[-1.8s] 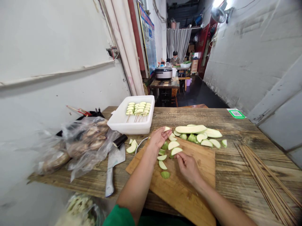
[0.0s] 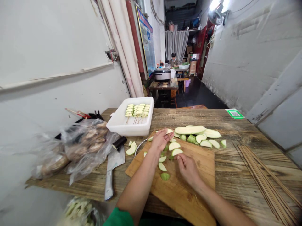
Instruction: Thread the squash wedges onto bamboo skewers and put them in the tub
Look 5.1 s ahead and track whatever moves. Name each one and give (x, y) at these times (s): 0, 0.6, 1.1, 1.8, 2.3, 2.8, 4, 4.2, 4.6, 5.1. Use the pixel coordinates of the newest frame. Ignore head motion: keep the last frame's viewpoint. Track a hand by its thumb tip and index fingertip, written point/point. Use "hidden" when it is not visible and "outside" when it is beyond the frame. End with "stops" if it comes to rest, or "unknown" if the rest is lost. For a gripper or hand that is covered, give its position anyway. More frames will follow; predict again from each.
bamboo skewer with squash: (177, 153) (178, 152) (178, 152) (179, 151) (180, 149) (181, 148) (193, 141) (192, 141) (191, 142) (190, 142)
pale green squash wedge: (175, 146) (175, 145) (175, 146) (176, 144) (177, 142) (178, 141) (192, 134) (191, 135) (190, 135) (189, 136)
pale green squash wedge: (169, 131) (171, 132) (171, 132) (174, 134) (176, 135) (175, 134) (192, 129) (191, 130) (189, 130) (188, 130)
left hand: (167, 130)/(167, 130) (169, 131)/(168, 131) (170, 132)/(169, 131) (172, 132)/(171, 132) (176, 134)/(175, 134) (171, 128)/(176, 130) (169, 141)/(174, 137) unknown
right hand: (179, 157)/(174, 160) (179, 157)/(174, 160) (179, 156)/(175, 160) (180, 155)/(176, 159) (181, 154)/(177, 156) (182, 153)/(177, 155) (193, 145)/(188, 146) (192, 145)/(188, 146) (191, 146)/(186, 147) (190, 146)/(185, 148)

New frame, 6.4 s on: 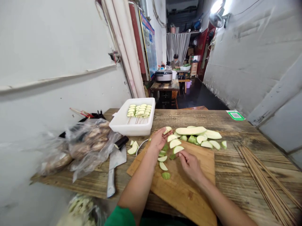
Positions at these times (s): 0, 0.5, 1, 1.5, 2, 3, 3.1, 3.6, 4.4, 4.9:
bamboo skewer with squash: (178, 149) (178, 152) (178, 152) (178, 152) (178, 152) (179, 152) (179, 152) (179, 151) (180, 147) (179, 139)
pale green squash wedge: (175, 143) (174, 145) (174, 145) (174, 145) (175, 145) (176, 145) (176, 145) (176, 144) (178, 141) (176, 134)
pale green squash wedge: (172, 137) (170, 140) (170, 140) (171, 140) (171, 140) (173, 139) (173, 139) (173, 138) (176, 135) (174, 129)
pale green squash wedge: (168, 130) (164, 129) (164, 130) (165, 130) (167, 131) (171, 132) (171, 132) (170, 132) (174, 129) (172, 125)
left hand: (167, 128)/(167, 128) (163, 127)/(164, 128) (163, 127)/(163, 128) (164, 127)/(164, 127) (166, 127)/(166, 128) (171, 130)/(171, 130) (171, 130)/(171, 131) (170, 130)/(170, 131) (174, 129)/(176, 132) (178, 135)/(174, 128)
right hand: (181, 155)/(177, 158) (179, 156)/(176, 161) (180, 156)/(176, 160) (180, 156)/(176, 160) (180, 157)/(176, 160) (180, 156)/(177, 161) (180, 157)/(177, 161) (180, 155)/(177, 159) (182, 153)/(178, 153) (183, 152)/(180, 152)

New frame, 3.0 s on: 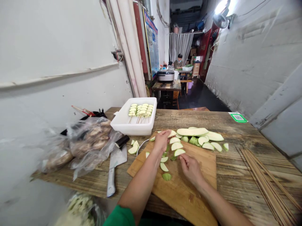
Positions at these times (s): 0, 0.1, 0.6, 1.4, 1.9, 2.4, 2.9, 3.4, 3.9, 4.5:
bamboo skewer with squash: (180, 153) (180, 152) (180, 151) (181, 148) (180, 140) (171, 124) (152, 117) (138, 111) (141, 115) (141, 115)
pale green squash wedge: (177, 146) (177, 146) (177, 145) (180, 142) (178, 134) (164, 119) hidden hidden hidden hidden
pale green squash wedge: (175, 140) (175, 140) (175, 139) (178, 136) (176, 130) (160, 114) hidden hidden hidden hidden
pale green squash wedge: (172, 133) (172, 133) (172, 133) (176, 130) (174, 125) (157, 110) hidden hidden hidden hidden
left hand: (172, 130)/(172, 131) (173, 131)/(172, 131) (171, 130)/(172, 131) (176, 130)/(178, 133) (180, 136)/(176, 129) (159, 154)/(160, 142) (154, 166)/(158, 159) (155, 169)/(161, 162) (158, 168)/(159, 156) (168, 147)/(165, 142)
right hand: (181, 158)/(178, 162) (181, 158)/(178, 162) (182, 157)/(178, 160) (184, 154)/(180, 154) (184, 153)/(181, 153) (171, 135)/(169, 137) unknown

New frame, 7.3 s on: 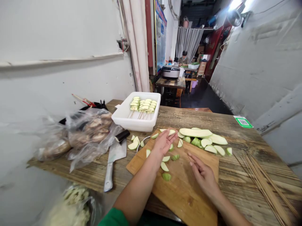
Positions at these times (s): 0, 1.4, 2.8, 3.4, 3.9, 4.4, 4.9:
bamboo skewer: (189, 155) (187, 158) (188, 176) (189, 177) (189, 179) (189, 180) (191, 178)
pale green squash wedge: (172, 132) (173, 132) (178, 135) (180, 137) (182, 138) (183, 139) (189, 144)
left hand: (170, 130)/(172, 129) (172, 131)/(173, 130) (177, 133)/(178, 134) (179, 136)/(180, 136) (180, 137)/(181, 137) (182, 138)/(181, 139) (189, 143)/(188, 144)
right hand: (191, 164)/(187, 154) (189, 166)/(184, 157) (181, 152)/(176, 155) (182, 153)/(177, 156) (183, 153)/(178, 156) (184, 152)/(179, 155) (187, 149)/(183, 153)

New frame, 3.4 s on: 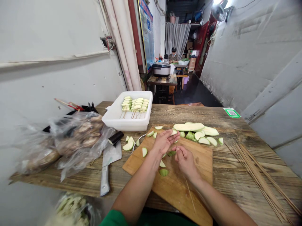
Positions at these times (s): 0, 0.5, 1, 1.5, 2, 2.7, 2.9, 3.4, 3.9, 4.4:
bamboo skewer: (184, 169) (185, 171) (185, 172) (187, 170) (183, 162) (189, 157) (188, 156) (184, 159) (180, 164) (181, 163)
pale green squash wedge: (174, 132) (176, 133) (177, 134) (182, 138) (173, 132) (186, 137) (185, 137) (175, 143) (171, 148) (171, 148)
pale green squash wedge: (151, 134) (151, 134) (151, 134) (151, 134) (151, 134) (152, 133) (153, 133) (161, 127) (160, 129) (159, 129)
left hand: (173, 131)/(174, 131) (174, 132)/(175, 133) (176, 133)/(175, 134) (182, 137)/(182, 138) (172, 131)/(172, 132) (158, 139)/(158, 136) (160, 144)/(158, 140) (163, 128)/(163, 128) (159, 128)/(161, 127) (158, 128)/(160, 127)
right hand: (177, 148)/(172, 151) (177, 147)/(173, 150) (178, 147)/(175, 150) (181, 143)/(178, 147) (177, 147)/(175, 150) (186, 141)/(182, 143) (185, 141)/(181, 144) (178, 148)/(174, 152) (173, 153)/(170, 157) (173, 152)/(170, 157)

